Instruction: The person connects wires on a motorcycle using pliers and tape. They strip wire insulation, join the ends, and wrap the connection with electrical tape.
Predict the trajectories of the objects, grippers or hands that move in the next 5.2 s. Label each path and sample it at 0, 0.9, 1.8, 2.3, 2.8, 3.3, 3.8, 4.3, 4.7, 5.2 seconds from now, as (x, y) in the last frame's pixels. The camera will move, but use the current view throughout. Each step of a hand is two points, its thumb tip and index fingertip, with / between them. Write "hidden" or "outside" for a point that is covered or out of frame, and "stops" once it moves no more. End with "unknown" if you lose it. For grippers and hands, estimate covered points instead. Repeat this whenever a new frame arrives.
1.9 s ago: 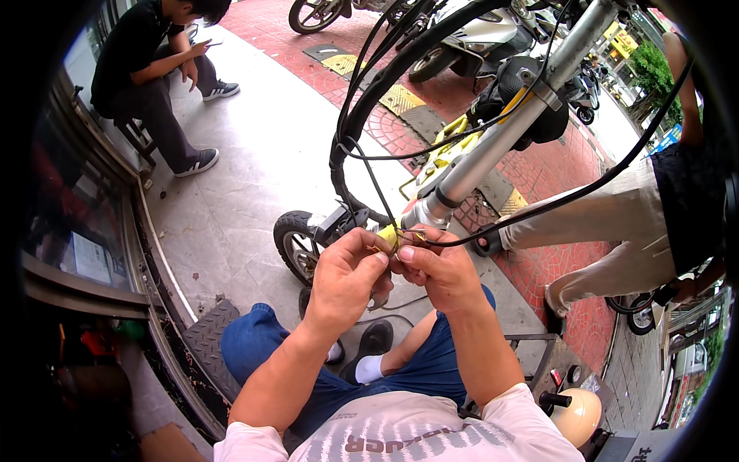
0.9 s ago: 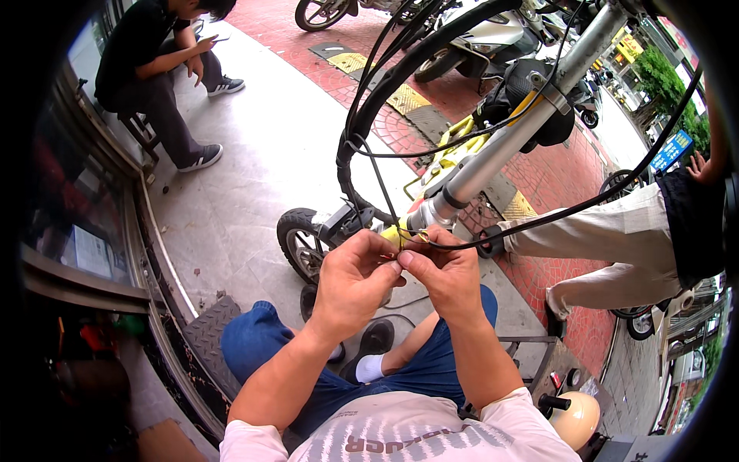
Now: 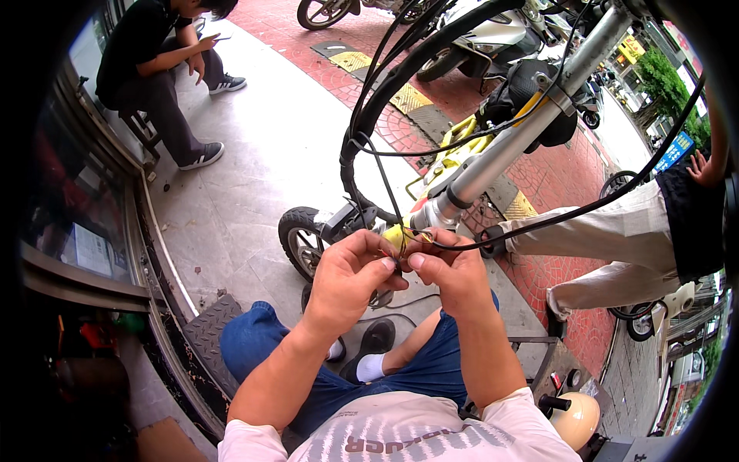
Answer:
long black throttle cable with exposed wires: (600, 202) (590, 166) (601, 203) (526, 146) (603, 228) (602, 209) (605, 224) (605, 231) (604, 228) (603, 219)
thin black cable with colored wires: (386, 182) (379, 186) (372, 182) (382, 221) (374, 182) (383, 181) (385, 185) (384, 186) stops
left hand: (390, 260)/(393, 254) (372, 262)/(373, 255) (381, 257)/(370, 252) (369, 253)/(369, 249) (376, 257)/(368, 247) (387, 252)/(383, 251) (382, 245)/(383, 242) (379, 250)/(375, 246) (383, 259)/(378, 252) (381, 263)/(384, 257)
right hand: (412, 256)/(408, 247) (467, 227)/(457, 232) (393, 253)/(394, 245) (388, 252)/(398, 245) (404, 244)/(402, 244) (400, 245)/(398, 236) (404, 253)/(408, 245) (396, 257)/(404, 246) (396, 262)/(406, 253) (397, 264)/(408, 257)

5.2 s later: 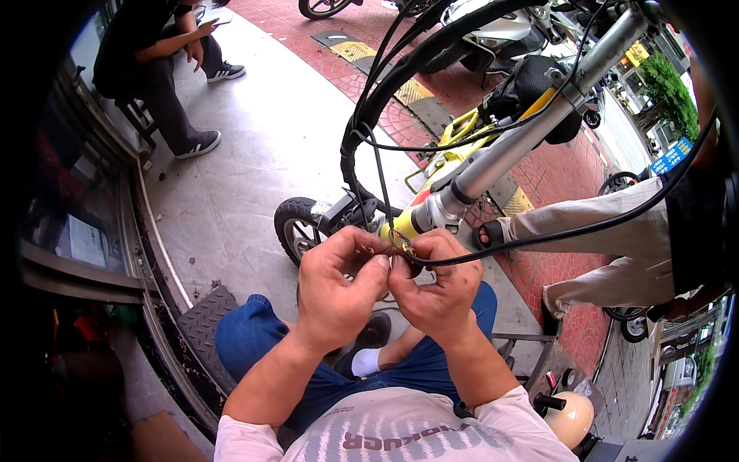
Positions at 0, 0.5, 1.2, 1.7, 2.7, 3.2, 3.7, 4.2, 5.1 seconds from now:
long black throttle cable with exposed wires: (612, 223) (608, 216) (607, 214) (607, 228) (598, 189) (598, 208) (592, 187) stops
right hand: (398, 261)/(410, 254) (405, 251)/(404, 241) (397, 249)/(403, 244) (399, 253)/(410, 243) (399, 248)/(399, 245) (424, 230)/(422, 234) (415, 251)/(406, 240) (408, 240)/(402, 244) (399, 261)/(398, 235)

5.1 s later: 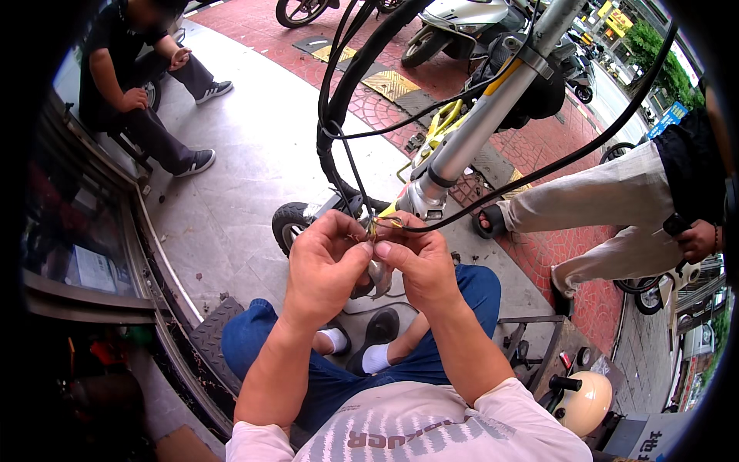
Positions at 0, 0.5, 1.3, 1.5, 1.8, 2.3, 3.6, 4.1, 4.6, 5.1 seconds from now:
long black throttle cable with exposed wires: (577, 155) (575, 152) (587, 170) (589, 175) (583, 169) (594, 129) (607, 150) (619, 133) (613, 125) (616, 120)
thin black cable with colored wires: (354, 169) (358, 164) (359, 162) (361, 163) (363, 163) (365, 157) (363, 154) (361, 154) (359, 152) (349, 151)
left hand: (366, 244)/(365, 238) (374, 203)/(376, 220) (373, 194)/(381, 204) (378, 197)/(385, 205) (378, 201)/(382, 210) (384, 195)/(390, 202) (399, 208)/(392, 193) (392, 207)/(390, 198) (388, 200)/(388, 196) (382, 200)/(384, 197)
right hand: (383, 250)/(380, 225) (387, 246)/(385, 231) (411, 245)/(417, 218) (388, 248)/(405, 219) (400, 232)/(409, 217) (413, 218)/(413, 213) (416, 214)/(421, 208) (422, 209)/(425, 197) (428, 218)/(430, 205) (423, 217)/(428, 200)

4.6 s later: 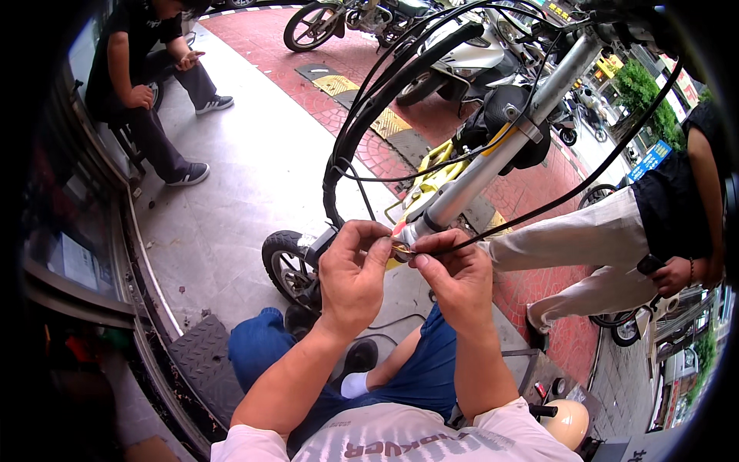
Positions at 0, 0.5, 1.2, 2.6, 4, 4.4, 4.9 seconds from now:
long black throttle cable with exposed wires: (589, 181) (591, 179) (539, 167) (565, 186) (586, 173) (584, 175) (589, 181)

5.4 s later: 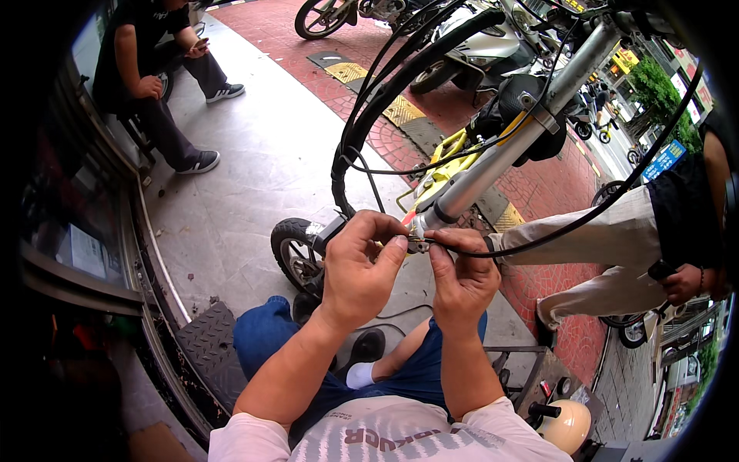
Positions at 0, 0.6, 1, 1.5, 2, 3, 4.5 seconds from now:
long black throttle cable with exposed wires: (612, 198) (604, 177) (607, 187) (602, 186) (599, 152) (450, 127) (509, 191)
left hand: (401, 243)/(399, 234) (396, 237)/(396, 236) (397, 241)/(394, 227) (398, 242)/(397, 225) (401, 237)/(399, 227) (363, 228)/(372, 213) (402, 245)/(405, 236)
right hand: (434, 247)/(440, 237) (430, 250)/(432, 235) (422, 248)/(429, 237) (411, 261)/(417, 254) (414, 250)/(419, 243) (408, 270)/(418, 265) (540, 403)/(548, 399)

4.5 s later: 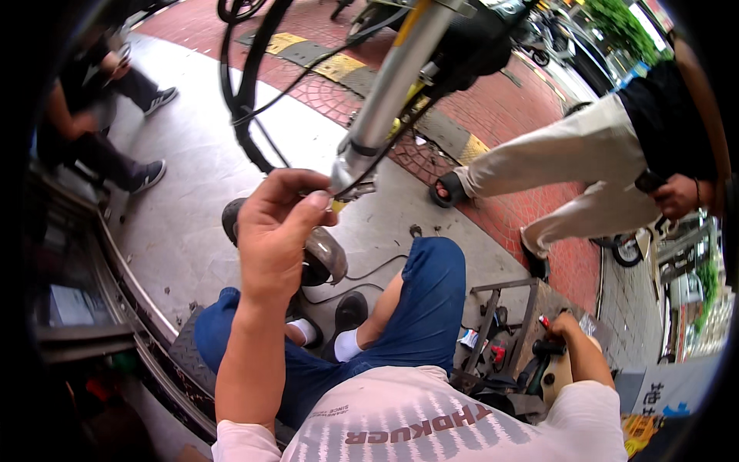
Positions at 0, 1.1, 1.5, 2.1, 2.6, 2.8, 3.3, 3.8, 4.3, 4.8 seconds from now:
long black throttle cable with exposed wires: (433, 100) (437, 107) (499, 68) (440, 102) (374, 141) (354, 169) (335, 188) (347, 187) (336, 190) (335, 187)
thin black cable with colored wires: (271, 143) (271, 145) (256, 149) (249, 150) (243, 162) (239, 155) (263, 140) (262, 143) (261, 151) (260, 151)
left hand: (315, 195)/(318, 184) (312, 197)/(321, 185) (315, 202)/(319, 187) (294, 196)/(300, 181) (274, 200)/(284, 178) (287, 199)/(296, 183) (306, 209)/(307, 200) (313, 209)/(311, 192) (306, 226)/(290, 203) (302, 208)/(289, 197)
right hand: (546, 336)/(554, 330) (562, 316)/(564, 321) (506, 250)/(502, 251) (411, 199)/(396, 210) (333, 305)/(331, 303) (330, 315)/(331, 313) (331, 318)/(333, 316) (331, 311)/(333, 309) (326, 307)/(328, 305) (324, 305)/(326, 303)

